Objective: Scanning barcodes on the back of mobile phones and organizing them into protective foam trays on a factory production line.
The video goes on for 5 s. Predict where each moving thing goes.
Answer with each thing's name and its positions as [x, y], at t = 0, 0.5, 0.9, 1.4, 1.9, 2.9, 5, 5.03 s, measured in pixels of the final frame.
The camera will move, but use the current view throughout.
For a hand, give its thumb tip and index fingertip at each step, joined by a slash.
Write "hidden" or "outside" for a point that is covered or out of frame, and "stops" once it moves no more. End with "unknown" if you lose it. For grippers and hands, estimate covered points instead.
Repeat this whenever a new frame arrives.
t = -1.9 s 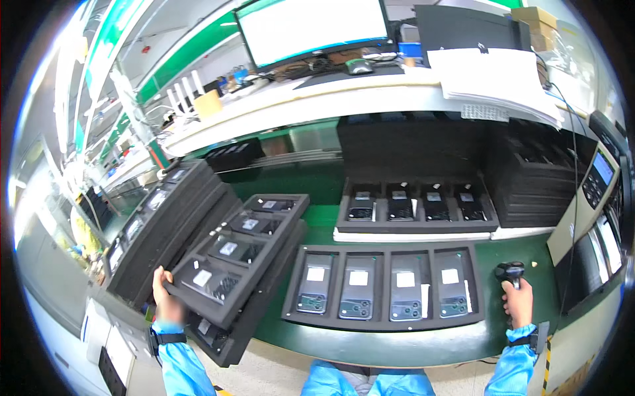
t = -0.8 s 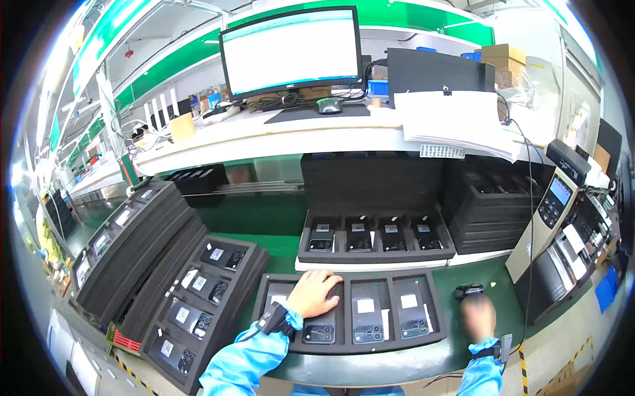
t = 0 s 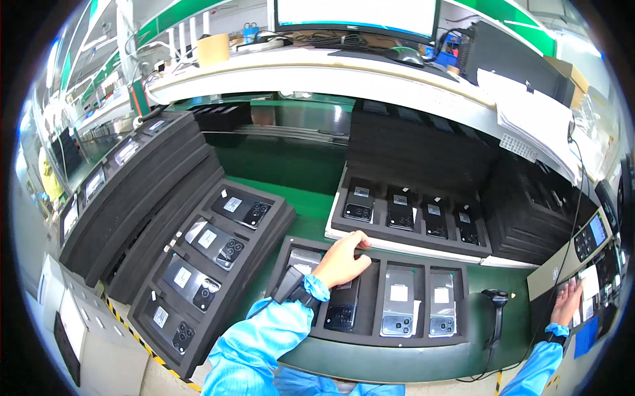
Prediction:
black barcode scanner: [497, 309] [497, 309] [497, 309] [497, 305] [454, 304] [337, 294] [510, 309] [510, 309]
blue phone with barcode sticker: [343, 297] [351, 295] [352, 297] [380, 298] stops
blue phone with barcode sticker: [301, 265] [301, 265] [301, 265] [301, 265] [301, 265] [301, 265] [323, 299] [324, 299]
left hand: [366, 258]/[366, 246] [369, 255]/[364, 251] [371, 257]/[366, 253] [385, 273]/[385, 267] [366, 317]/[364, 319] [325, 293]/[317, 291] [342, 261]/[325, 241] [342, 260]/[326, 241]
right hand: [581, 283]/[578, 280] [571, 291]/[568, 292] [388, 319]/[390, 329] [494, 313]/[511, 305] [459, 304]/[449, 304] [327, 310]/[322, 312] [503, 316]/[506, 316] [504, 316]/[507, 316]

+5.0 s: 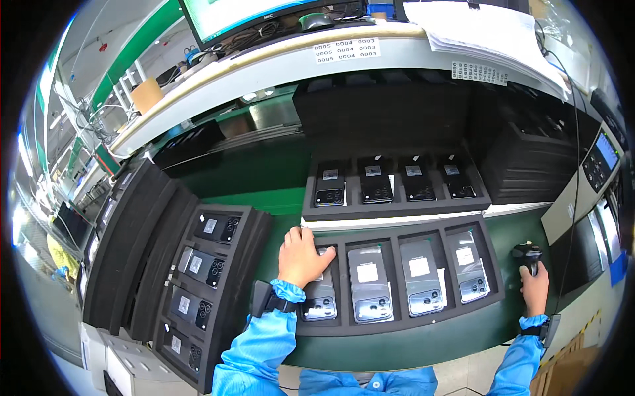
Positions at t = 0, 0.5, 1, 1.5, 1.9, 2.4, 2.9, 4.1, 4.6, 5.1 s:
black foam tray of blue phones: [395, 276] [395, 276] [395, 276] [395, 276] [395, 276] [395, 276] [395, 276] [390, 275] [381, 219] [392, 196]
blue phone with barcode sticker: [319, 294] [315, 295] [300, 291] [299, 290] [294, 280] [292, 271] [296, 292] [324, 183] stops
white paper label: hidden hidden hidden hidden hidden [611, 207] [443, 255] hidden hidden hidden
left hand: [329, 250]/[309, 235] [326, 250]/[311, 225] [307, 244]/[303, 243] [309, 244]/[300, 246] [291, 239]/[285, 242] [288, 234]/[285, 230] [304, 242]/[300, 237] [288, 307]/[274, 285] [253, 256]/[252, 251] [320, 238]/[292, 216]
right hand: [524, 268]/[528, 267] [526, 265]/[528, 265] [525, 258]/[528, 259] [525, 257]/[529, 258] [524, 250]/[545, 238] [604, 194]/[599, 196] [425, 276]/[418, 285] [495, 278]/[492, 278] [503, 229]/[489, 228] [473, 217]/[493, 209]

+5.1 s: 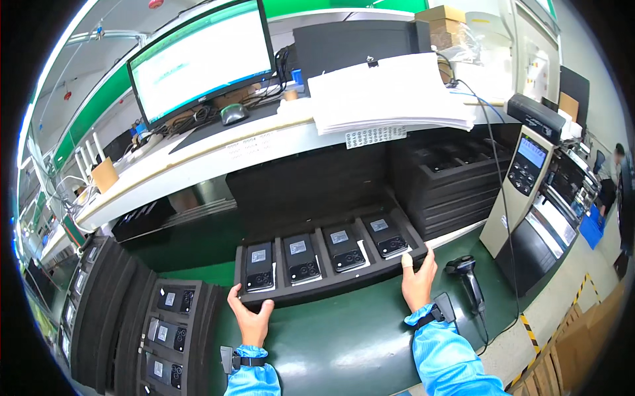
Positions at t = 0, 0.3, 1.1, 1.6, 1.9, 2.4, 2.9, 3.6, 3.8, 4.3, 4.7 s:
black foam tray of blue phones: [323, 256] [323, 255] [326, 239] [326, 239] [333, 235] [326, 238] stops
black foam tray stack of dark phones: [169, 351] [169, 351] [169, 351] [169, 351] [169, 351] [169, 351] [170, 355] outside outside [260, 377] [323, 355]
left hand: [267, 303]/[239, 286] [269, 298]/[242, 281] [274, 283]/[239, 266] [274, 281]/[240, 266] [277, 307]/[258, 289] outside outside outside outside [163, 386]/[184, 375] [212, 383]/[215, 359]
right hand: [405, 258]/[426, 245] [403, 254]/[425, 241] [412, 243]/[426, 224] [415, 237]/[427, 221] [415, 235]/[428, 221] [384, 255]/[384, 253] [357, 279]/[357, 278] [351, 297]/[350, 295] [323, 333]/[316, 320] [379, 345]/[365, 328] [449, 289]/[430, 294]

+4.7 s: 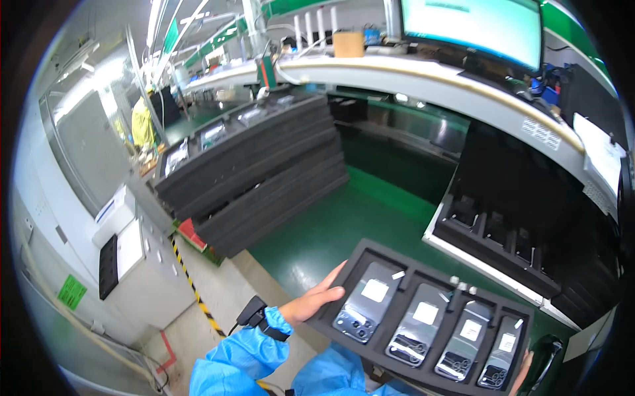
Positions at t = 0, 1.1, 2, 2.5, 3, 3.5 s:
black barcode scanner: [547, 357] [547, 357] [547, 357] [547, 357] [548, 351] [519, 346]
black foam tray stack of dark phones: [437, 329] [437, 331] [426, 293] [435, 298] [424, 296] [424, 296]
left hand: [341, 288]/[349, 266] [360, 236]/[372, 241] [309, 227]/[339, 225] [340, 252]/[354, 234] [457, 247]/[467, 240] [505, 307]/[516, 297]
right hand: [532, 354]/[517, 347] [525, 358]/[513, 350] [558, 360]/[540, 340] [528, 341]/[528, 331] [542, 352]/[548, 350] [510, 356]/[503, 352]

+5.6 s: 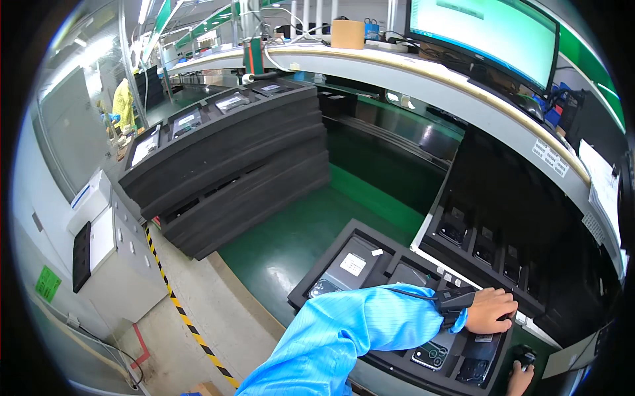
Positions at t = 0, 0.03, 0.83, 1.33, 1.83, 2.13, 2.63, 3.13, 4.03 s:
black barcode scanner: [524, 359] [524, 358] [524, 358] [525, 358] [524, 361] [524, 361] [524, 361] [522, 361] [482, 359]
left hand: [504, 325]/[505, 315] [504, 325]/[504, 315] [504, 325]/[504, 316] [503, 325]/[503, 315] [508, 322]/[506, 313] [508, 323]/[505, 315] [499, 321]/[499, 307] [484, 336]/[497, 318] [454, 312]/[467, 299]

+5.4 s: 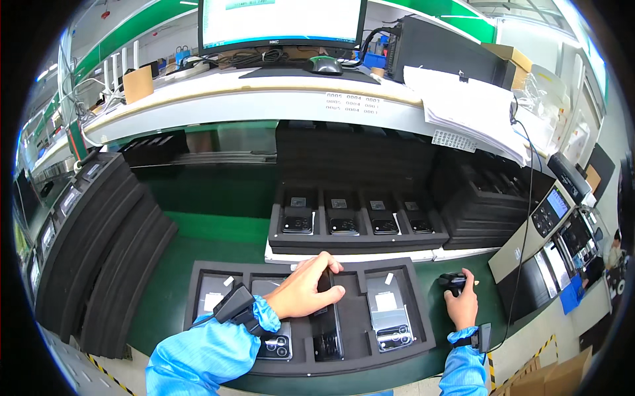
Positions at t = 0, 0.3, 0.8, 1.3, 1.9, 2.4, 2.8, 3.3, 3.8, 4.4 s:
black barcode scanner: [454, 285] [453, 285] [454, 285] [454, 284] [457, 285] [455, 295] [455, 295] [455, 295] [457, 287] [335, 327]
white paper label: hidden hidden hidden hidden hidden hidden hidden [374, 316] [362, 331] hidden
left hand: [339, 292]/[332, 273] [339, 293]/[332, 256] [339, 295]/[336, 266] [335, 290]/[326, 277] [338, 285]/[342, 252] [339, 282]/[342, 247] [341, 282]/[343, 252] [340, 278]/[328, 271] [346, 296]/[346, 275] [290, 276]/[289, 273]

